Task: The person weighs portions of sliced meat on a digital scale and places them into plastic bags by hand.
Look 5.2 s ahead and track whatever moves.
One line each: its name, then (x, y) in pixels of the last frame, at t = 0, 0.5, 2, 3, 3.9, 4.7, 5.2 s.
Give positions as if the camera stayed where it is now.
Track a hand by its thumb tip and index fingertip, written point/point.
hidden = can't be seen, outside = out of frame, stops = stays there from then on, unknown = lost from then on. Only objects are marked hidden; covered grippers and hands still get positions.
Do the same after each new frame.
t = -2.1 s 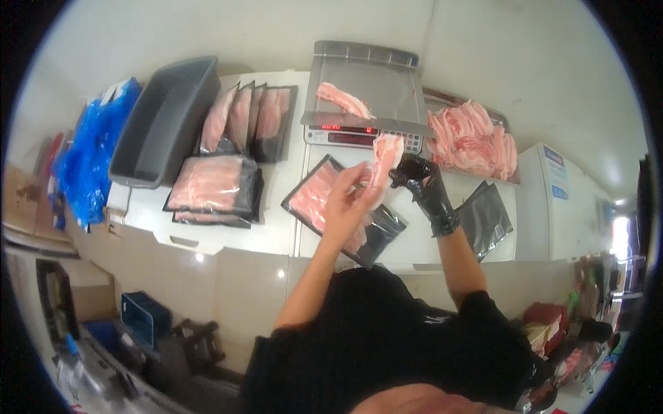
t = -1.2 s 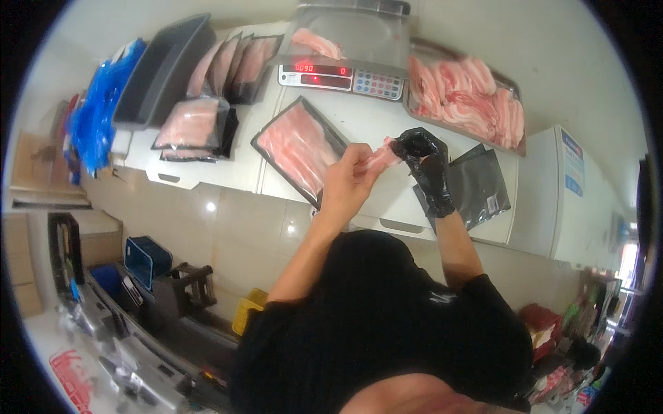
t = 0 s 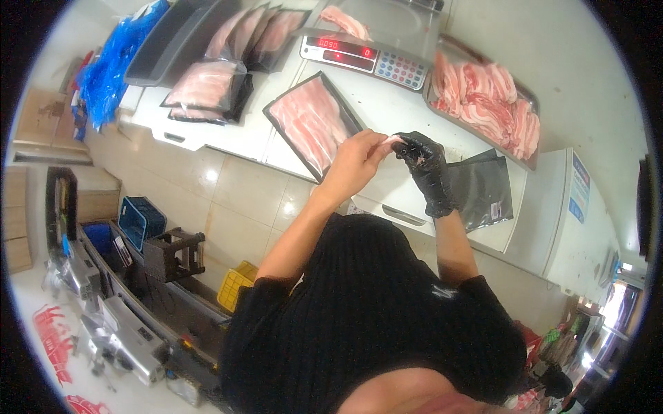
pork belly slice: (384, 146) (385, 144) (386, 193) (330, 130) hidden hidden hidden
pork belly slice: (346, 23) (346, 23) (346, 23) (346, 23) (346, 23) (352, 24) (357, 52)
left hand: (390, 148)/(390, 142) (384, 151)/(380, 134) (357, 161)/(345, 163) (314, 117)/(316, 112) (278, 127)/(277, 121) (279, 127)/(276, 126) (319, 91)/(317, 76)
right hand: (400, 148)/(394, 138) (400, 137)/(398, 132) (398, 204)/(393, 188) (340, 146)/(340, 137) (418, 134)/(424, 129) (359, 22)/(367, 19) (379, 61)/(386, 61)

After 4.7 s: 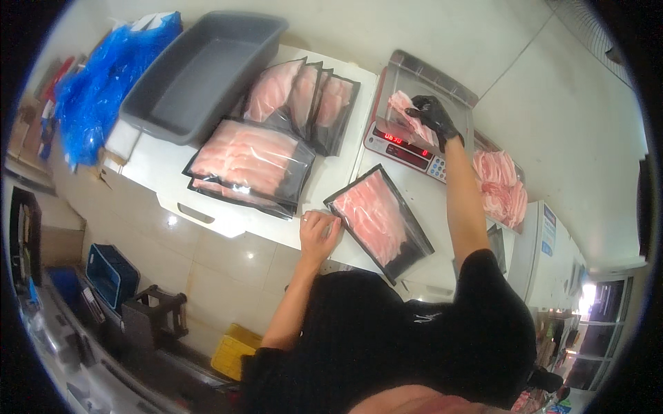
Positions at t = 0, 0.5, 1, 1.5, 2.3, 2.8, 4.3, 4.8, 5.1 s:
pork belly slice: (410, 116) (459, 181) (479, 233) (479, 249) (462, 257) (452, 253) (408, 274) (387, 221) (384, 217)
left hand: (337, 219)/(334, 219) (407, 201)/(406, 185) (467, 236)/(468, 222) (470, 246)/(469, 237) (451, 256)/(455, 251) (445, 251)/(441, 248) (409, 264)/(406, 264) (387, 222)/(388, 217) (378, 211)/(379, 204)
right hand: (407, 109)/(412, 105) (458, 179)/(462, 179) (474, 231)/(484, 213) (476, 246)/(482, 229) (455, 256)/(453, 251) (450, 252)/(449, 244) (413, 283)/(406, 272) (377, 243)/(379, 226) (391, 234)/(390, 221)

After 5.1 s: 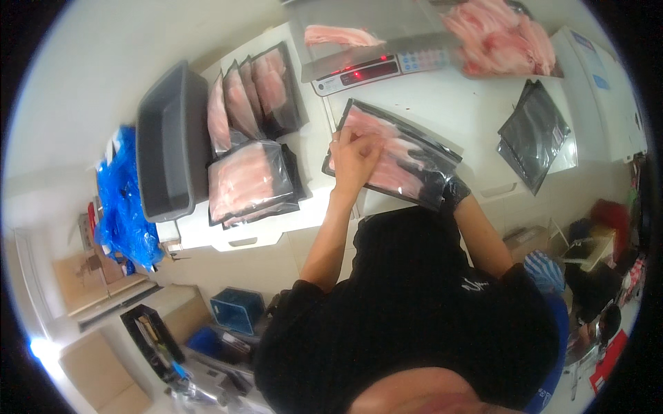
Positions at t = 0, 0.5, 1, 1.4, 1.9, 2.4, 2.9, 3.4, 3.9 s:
pork belly slice: (343, 35) (343, 35) (343, 35) (359, 28) (346, 33) (343, 12) (441, 110) (481, 134) (481, 142)
left hand: (381, 145)/(378, 138) (375, 148)/(372, 139) (336, 194)/(334, 194) (319, 209)/(319, 210) (328, 189)/(327, 191) (370, 190)/(367, 191) (442, 126)/(427, 102) (476, 138)/(472, 121) (469, 151)/(464, 130)
right hand: (414, 158)/(408, 143) (444, 170)/(442, 162) (384, 34)/(383, 21) (345, 27)/(345, 17) (339, 36)/(345, 27) (347, 12)/(352, 11) (444, 102)/(450, 103) (480, 129)/(473, 108) (469, 141)/(460, 135)

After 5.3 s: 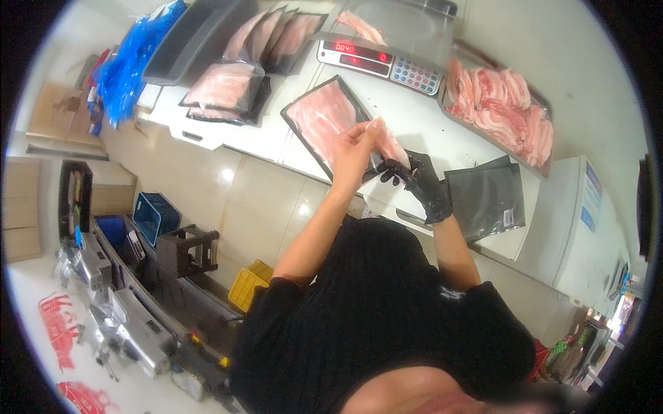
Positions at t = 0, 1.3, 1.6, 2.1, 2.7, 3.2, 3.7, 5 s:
black-edged plastic bag of meat slices: (328, 126) (335, 130) (335, 127) (343, 136) (341, 133) (339, 132) (336, 129) (331, 128)
pork belly slice: (388, 144) (381, 202) (350, 134) (355, 134) hidden hidden hidden hidden
left hand: (377, 125)/(382, 130) (365, 175)/(362, 174) (359, 178)/(357, 176) (344, 117)/(348, 114) (329, 106)/(340, 98) (328, 119)/(337, 107) (332, 122)/(338, 109) (299, 128)/(299, 116)
right hand: (387, 163)/(383, 161) (390, 206)/(382, 198) (354, 153)/(349, 148) (377, 155)/(370, 151) (353, 160)/(360, 146) (341, 145)/(350, 120) (336, 143)/(343, 120) (402, 189)/(401, 181)

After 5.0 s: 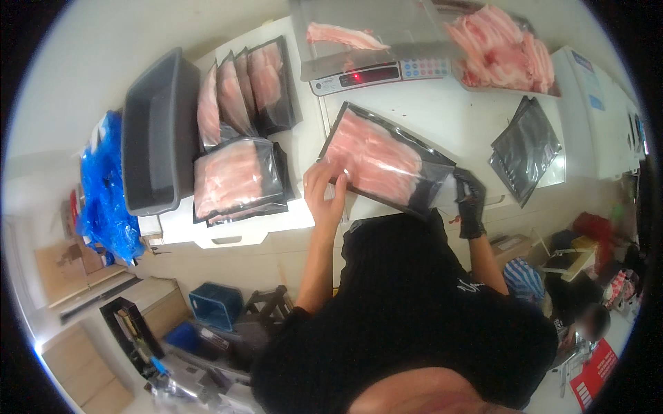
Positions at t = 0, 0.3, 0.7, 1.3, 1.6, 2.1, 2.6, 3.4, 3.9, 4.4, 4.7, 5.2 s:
pork belly slice: (346, 37) (346, 37) (345, 33) (346, 36) (375, 78) (451, 134) (474, 153) (460, 179) (462, 156) (459, 162) (458, 176) (399, 167)
left hand: (343, 177)/(337, 166) (342, 193)/(335, 186) (343, 188)/(336, 183) (346, 185)/(342, 185) (347, 172)/(343, 163) (451, 153)/(445, 132) (465, 164)/(472, 144) (459, 169)/(455, 161) (453, 148)/(451, 143) (453, 158)/(445, 150) (447, 175)/(434, 168) (427, 192)/(426, 193)
right hand: (459, 177)/(455, 170) (473, 87)/(473, 77) (345, 33)/(350, 17) (346, 38)/(341, 24) (387, 78)/(376, 43) (459, 138)/(453, 114) (478, 153)/(465, 144) (468, 162)/(455, 157) (471, 158)/(462, 139) (469, 183)/(462, 157) (472, 187)/(455, 170) (410, 190)/(403, 179)

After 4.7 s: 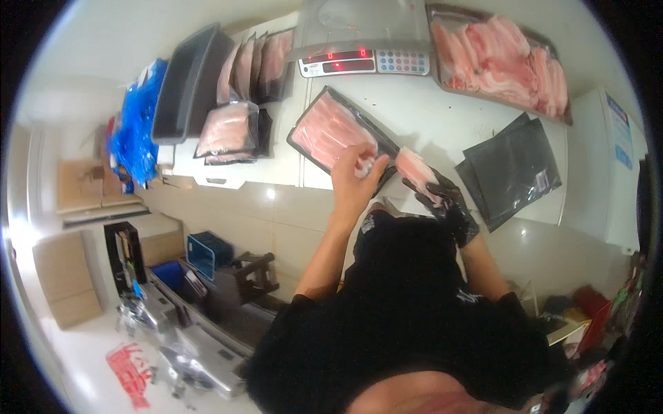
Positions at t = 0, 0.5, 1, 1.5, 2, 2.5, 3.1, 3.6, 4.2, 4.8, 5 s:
black-edged plastic bag of meat slices: (338, 137) (345, 138) (342, 138) (350, 144) (352, 147) (352, 146) (346, 143) (345, 146) (342, 145) (216, 118) (235, 121)
pork belly slice: (417, 174) (374, 158) (347, 134) (357, 128) hidden hidden hidden hidden hidden hidden hidden
left hand: (389, 162)/(376, 152) (373, 177)/(370, 176) (359, 159)/(355, 158) (344, 123)/(344, 118) (347, 123)/(347, 119) (348, 119)/(347, 115) (307, 143)/(308, 141) (362, 189)/(364, 208) (311, 177)/(316, 191) (193, 144)/(208, 154) (235, 138)/(244, 150)
right hand: (427, 187)/(418, 169) (377, 181)/(374, 170) (361, 159)/(366, 143) (364, 163)/(367, 140) (389, 174)/(387, 160) (375, 173)/(374, 159) (404, 189)/(397, 181) (400, 154)/(403, 158) (394, 115)/(390, 112) (255, 55)/(244, 47) (264, 77)/(266, 82)

